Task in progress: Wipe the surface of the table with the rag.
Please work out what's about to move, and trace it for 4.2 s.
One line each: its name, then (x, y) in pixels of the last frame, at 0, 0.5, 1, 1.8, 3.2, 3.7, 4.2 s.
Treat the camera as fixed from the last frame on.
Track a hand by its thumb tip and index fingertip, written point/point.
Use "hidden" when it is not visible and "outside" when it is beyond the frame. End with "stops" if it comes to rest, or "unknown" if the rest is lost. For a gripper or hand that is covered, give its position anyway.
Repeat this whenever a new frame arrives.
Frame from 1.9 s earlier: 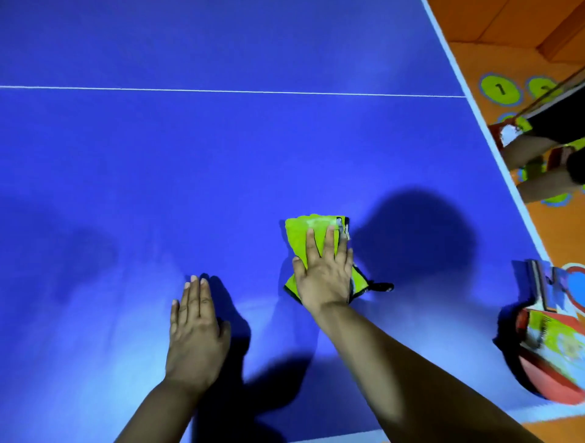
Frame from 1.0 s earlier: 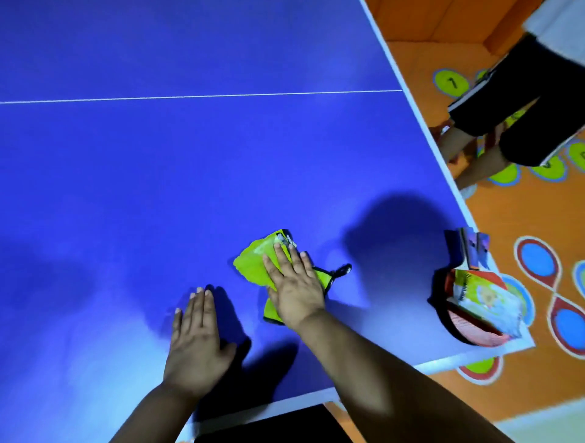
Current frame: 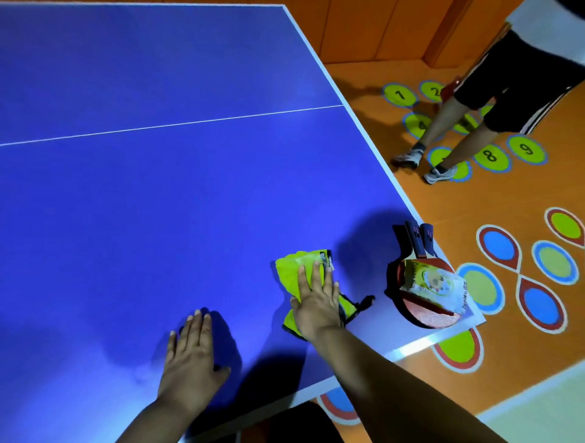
green rag with black trim: (313, 288) (145, 331) (62, 420) (357, 322) outside outside (28, 383)
left hand: (224, 394)/(203, 340) outside/(26, 423) outside outside/(224, 375) outside outside outside
right hand: (294, 292)/(305, 260) (111, 346)/(127, 303) outside/(40, 416) (342, 327)/(351, 297) outside outside outside/(45, 347)

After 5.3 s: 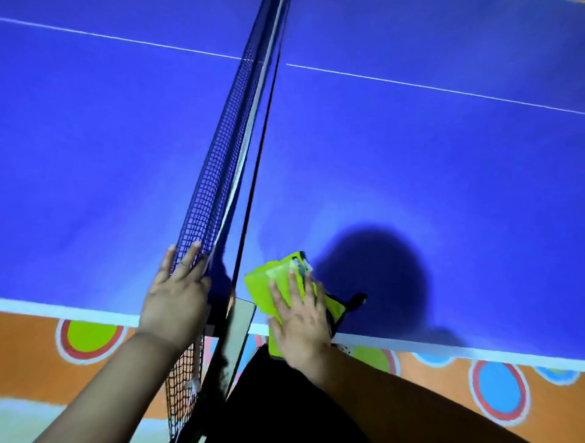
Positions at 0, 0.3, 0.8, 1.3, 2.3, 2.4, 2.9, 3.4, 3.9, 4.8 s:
green rag with black trim: (289, 300) (277, 281) (411, 238) (472, 200) (327, 207) (348, 201) (442, 163) (308, 180) (357, 145) (302, 154)
left hand: (192, 320)/(195, 298) (221, 304)/(220, 285) (316, 276)/(319, 248) (337, 221)/(322, 208) (270, 208)/(266, 197) (282, 216)/(280, 194) (313, 198)/(306, 158) (268, 213)/(260, 172) (301, 168)/(293, 122) (260, 165)/(254, 131)
right hand: (266, 318)/(269, 287) (267, 293)/(258, 268) (407, 239)/(403, 222) (452, 192)/(462, 181) (318, 219)/(311, 199) (346, 207)/(342, 189) (426, 156)/(437, 145) (291, 190)/(286, 171) (345, 146)/(347, 133) (291, 166)/(282, 149)

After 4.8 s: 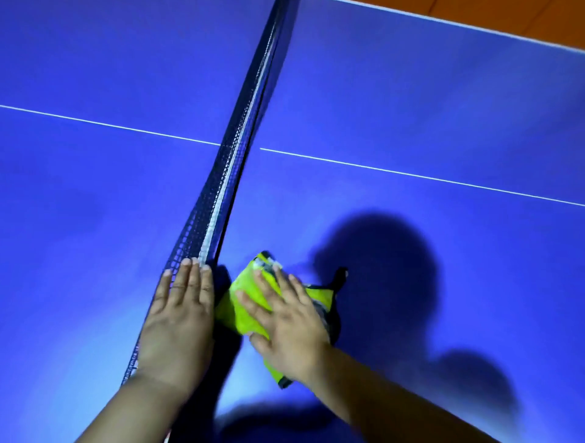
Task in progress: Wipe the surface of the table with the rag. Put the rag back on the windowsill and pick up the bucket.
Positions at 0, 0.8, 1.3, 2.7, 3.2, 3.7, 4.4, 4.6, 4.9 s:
green rag with black trim: (270, 309) (349, 190) (479, 211) outside outside hidden hidden hidden hidden
left hand: (197, 341)/(193, 280) (294, 317)/(273, 254) (405, 327)/(385, 265) outside outside unknown
right hand: (250, 336)/(239, 297) (340, 184)/(348, 161) (468, 204)/(479, 185) outside outside unknown

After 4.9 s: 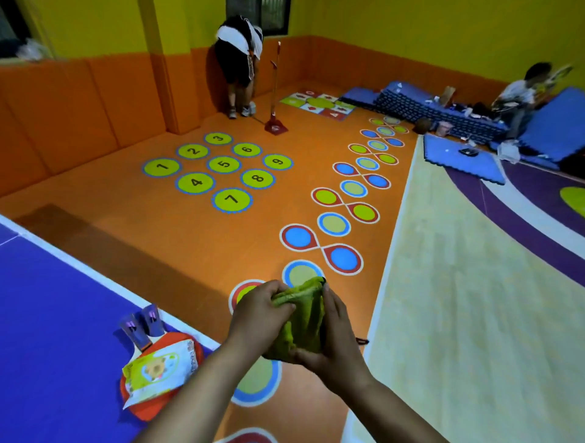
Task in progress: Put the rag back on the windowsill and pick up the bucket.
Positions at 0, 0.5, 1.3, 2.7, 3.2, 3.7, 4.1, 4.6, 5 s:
green rag with black trim: (300, 320) (291, 218) (188, 166) outside outside outside outside outside outside
left hand: (293, 305)/(294, 297) (284, 214)/(283, 210) (174, 169)/(166, 166) outside outside outside outside outside outside
right hand: (288, 349)/(321, 282) (297, 220)/(298, 193) (187, 158)/(187, 157) outside outside outside outside outside outside

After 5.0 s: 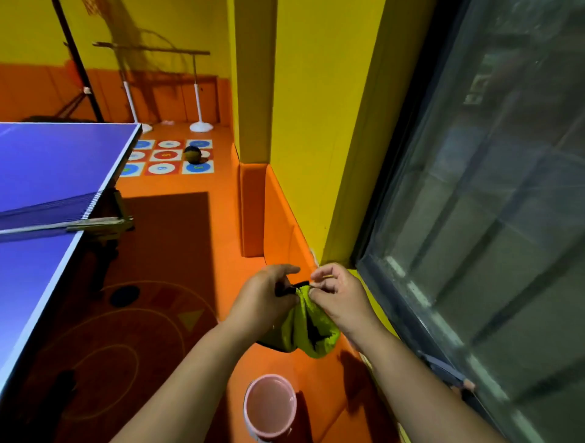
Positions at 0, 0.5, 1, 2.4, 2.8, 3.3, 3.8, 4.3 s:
green rag with black trim: (303, 324) (294, 270) (309, 273) (338, 284) (341, 288) stops
peach spray bottle with grey trigger: (448, 382) (448, 382) (448, 382) (448, 382) (418, 392) (385, 340) (377, 321) (382, 325)
left hand: (295, 296)/(302, 271) (293, 240)/(292, 233) (308, 239)/(304, 233) (338, 298)/(338, 278) (358, 327)/(364, 310) (320, 304)/(323, 297) (305, 301)/(308, 290) (254, 324)/(257, 319)
right hand: (310, 293)/(309, 282) (303, 272)/(304, 256) (311, 278)/(322, 275) (381, 318)/(383, 314) (433, 365)/(435, 365) (393, 320)/(391, 312) (384, 290)/(387, 278) (291, 341)/(286, 334)

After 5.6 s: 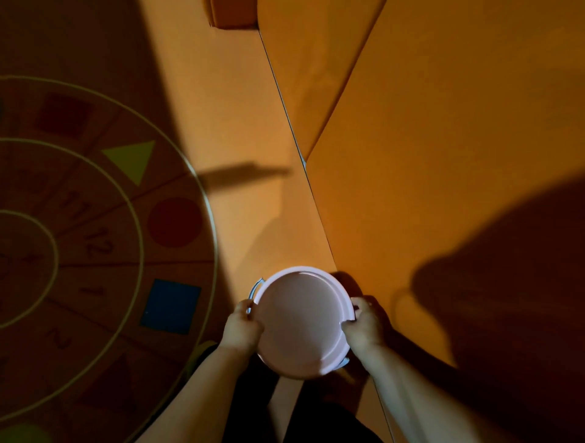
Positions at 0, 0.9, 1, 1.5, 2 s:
pink plastic bucket: (302, 322) outside outside outside outside
left hand: (259, 330)/(252, 302) outside outside outside outside
right hand: (346, 328)/(342, 306) outside outside outside outside

